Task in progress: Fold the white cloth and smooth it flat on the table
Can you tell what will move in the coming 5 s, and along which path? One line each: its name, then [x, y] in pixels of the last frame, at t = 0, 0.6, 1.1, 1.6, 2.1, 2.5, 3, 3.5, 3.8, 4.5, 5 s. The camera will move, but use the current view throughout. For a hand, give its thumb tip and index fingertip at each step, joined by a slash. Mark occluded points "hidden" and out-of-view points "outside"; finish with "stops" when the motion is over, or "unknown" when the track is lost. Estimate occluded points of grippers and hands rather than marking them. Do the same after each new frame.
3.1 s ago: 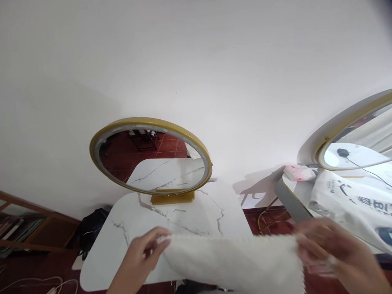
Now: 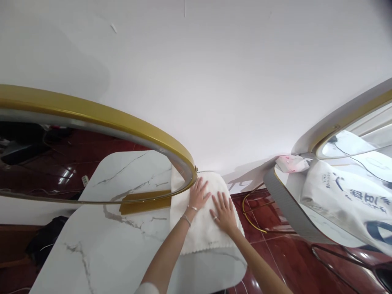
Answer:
white cloth with scalloped edges: [204, 212] [210, 234] [209, 248] [191, 248] [159, 256] [130, 263] [159, 254] [144, 261] [112, 266] [103, 237] [98, 252]
left hand: [209, 193]/[208, 182] [217, 254]/[210, 231] [201, 236]/[197, 220] [182, 234]/[177, 219] [157, 264]/[150, 244] [126, 281]/[117, 262] [159, 245]/[154, 228] [136, 230]/[130, 216] [103, 235]/[97, 222] [94, 215]/[92, 204] [105, 231]/[108, 215]
right hand: [212, 210]/[212, 195] [219, 249]/[219, 229] [219, 240]/[223, 221] [197, 226]/[201, 210] [160, 227]/[159, 212] [131, 235]/[131, 218] [165, 226]/[167, 211] [145, 232]/[145, 216] [118, 241]/[118, 226] [110, 208]/[115, 196] [113, 227]/[115, 213]

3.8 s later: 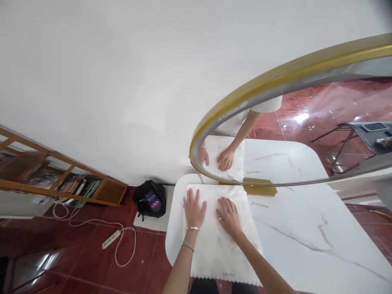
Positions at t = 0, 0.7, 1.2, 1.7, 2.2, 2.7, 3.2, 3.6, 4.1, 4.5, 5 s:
white cloth with scalloped edges: [220, 229] [200, 203] [204, 214] [200, 206] [195, 236] [224, 234] [306, 248] [303, 245] [263, 244] [285, 249] [311, 270]
left hand: [203, 202]/[198, 189] [189, 183]/[186, 174] [203, 199]/[204, 185] [190, 191]/[193, 186] [179, 248]/[179, 231] [208, 242]/[207, 225] [285, 259]/[283, 235] [278, 251]/[280, 232] [225, 212]/[219, 202] [242, 205]/[244, 201] [275, 225]/[273, 228]
right hand: [219, 210]/[218, 198] [200, 181]/[202, 171] [210, 197]/[216, 186] [202, 188]/[201, 182] [187, 236]/[188, 219] [215, 232]/[218, 217] [296, 251]/[304, 235] [292, 240]/[299, 225] [255, 239]/[257, 224] [275, 246]/[276, 230] [289, 228]/[280, 222]

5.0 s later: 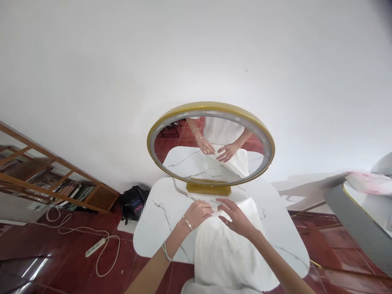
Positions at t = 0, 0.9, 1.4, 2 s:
white cloth with scalloped edges: [230, 245] [240, 226] [236, 146] [232, 148]
left hand: [212, 213]/[214, 217] [192, 187]/[190, 190] [255, 123]/[258, 106] [255, 131]/[262, 131]
right hand: [221, 214]/[217, 211] [285, 211]/[281, 211] [272, 147]/[301, 134] [261, 151]/[270, 138]

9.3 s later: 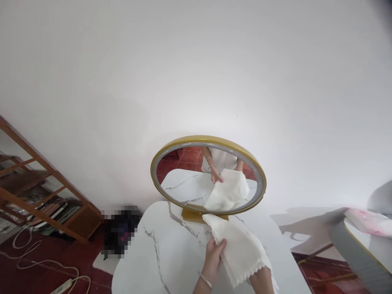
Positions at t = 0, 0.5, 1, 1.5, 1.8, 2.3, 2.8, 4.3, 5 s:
white cloth with scalloped edges: [240, 247] [226, 268] [210, 281] [214, 281] [214, 281] [215, 278] [215, 276] [238, 279] [243, 272]
left hand: [227, 240]/[226, 237] [222, 238]/[210, 233] [233, 261]/[237, 256] [232, 258]/[234, 266] [233, 259]/[234, 264] [234, 261]/[235, 267] [236, 276]/[237, 267] [179, 274]/[184, 277] [214, 239]/[215, 228]
right hand: [244, 261]/[246, 250] [249, 269]/[240, 258] [243, 267]/[239, 262] [237, 267]/[232, 269] [235, 267]/[232, 269] [236, 263]/[238, 279] [238, 264]/[238, 254] outside [286, 238]/[285, 236]

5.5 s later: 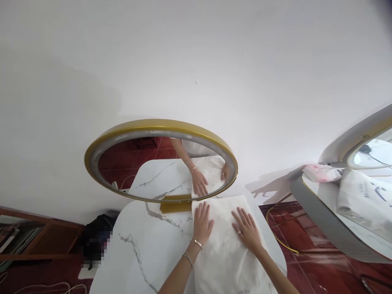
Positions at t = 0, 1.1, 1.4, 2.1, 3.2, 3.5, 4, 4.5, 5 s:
white cloth with scalloped edges: [228, 245] [229, 228] [230, 227] [240, 230] [245, 253] [242, 251] [242, 244] [240, 251] [205, 252]
left hand: [211, 220]/[210, 205] [212, 207]/[212, 195] [219, 201]/[218, 192] [231, 215]/[228, 201] [243, 256]/[238, 233] [254, 270]/[248, 242] [254, 266]/[246, 239] [222, 229]/[217, 213] [191, 231]/[187, 216]
right hand: [234, 226]/[233, 213] [227, 221]/[226, 208] [224, 208]/[218, 199] [238, 216]/[236, 203] [254, 252]/[257, 233] [252, 245]/[255, 227] [252, 242]/[254, 225] [249, 249]/[251, 230] [211, 238]/[213, 221]

